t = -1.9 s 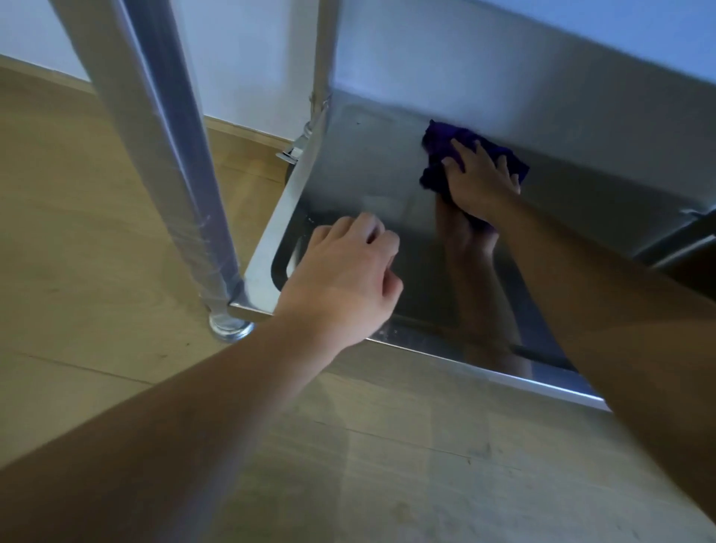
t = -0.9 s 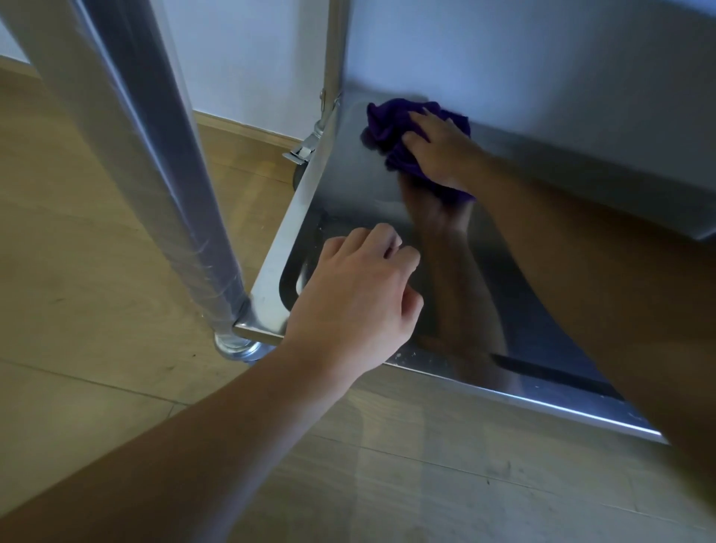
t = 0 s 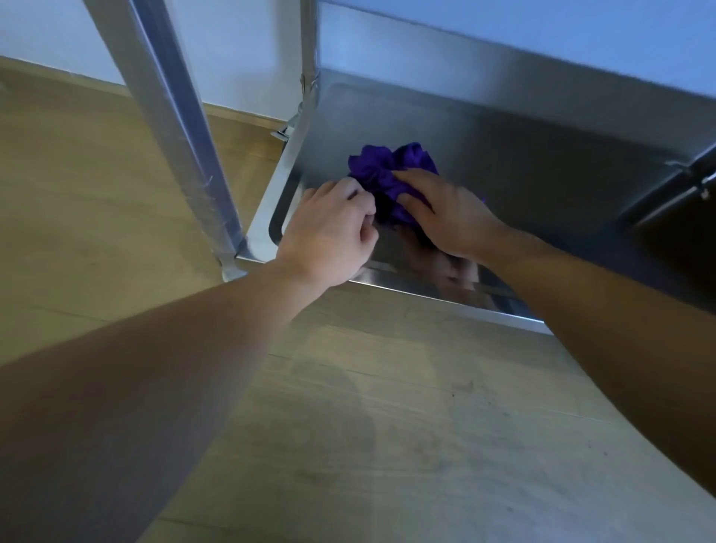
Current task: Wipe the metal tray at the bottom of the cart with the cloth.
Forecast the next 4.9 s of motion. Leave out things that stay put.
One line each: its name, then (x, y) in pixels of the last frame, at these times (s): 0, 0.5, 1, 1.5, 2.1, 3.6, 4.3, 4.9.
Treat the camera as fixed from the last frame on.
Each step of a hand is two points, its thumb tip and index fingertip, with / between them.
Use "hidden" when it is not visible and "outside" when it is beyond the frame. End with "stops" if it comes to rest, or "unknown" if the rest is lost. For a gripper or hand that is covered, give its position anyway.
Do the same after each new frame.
purple cloth: (394, 179) (464, 240) (346, 198) (456, 243) (364, 207) (597, 256) (653, 246) (582, 204)
left hand: (367, 219)/(367, 221) (442, 214)/(434, 190) (375, 207)/(366, 180) (484, 270)/(483, 241) (394, 218)/(379, 197) (512, 275)/(515, 251) (504, 264)/(510, 243) (433, 241)/(432, 242)
right hand: (404, 194)/(395, 172) (500, 218)/(481, 176) (464, 223)/(459, 212) (495, 217)/(471, 223) (506, 221)/(469, 210) (571, 251)/(562, 220) (648, 236)/(648, 217) (583, 198)/(585, 182)

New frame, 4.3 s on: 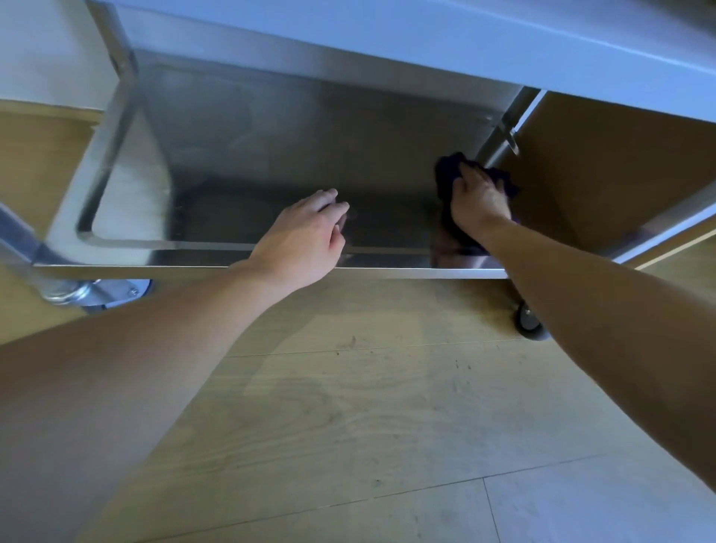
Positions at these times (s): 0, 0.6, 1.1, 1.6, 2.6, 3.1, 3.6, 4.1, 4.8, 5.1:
purple cloth: (468, 188) (409, 160) (277, 140) (278, 144) (501, 161) (374, 164) (384, 208) (352, 235) hidden hidden
left hand: (334, 223)/(342, 203) (265, 213)/(271, 215) (266, 207)/(268, 196) (266, 209)/(269, 200) (366, 210)/(365, 204) (358, 198)/(365, 193) (318, 207)/(323, 193) (267, 208)/(266, 200) unknown
right hand: (459, 180)/(462, 164) (406, 154)/(410, 140) (280, 131)/(270, 118) (271, 143)/(264, 129) (492, 149)/(494, 147) (375, 174)/(363, 153) (359, 204)/(380, 168) (350, 255)/(366, 222) unknown

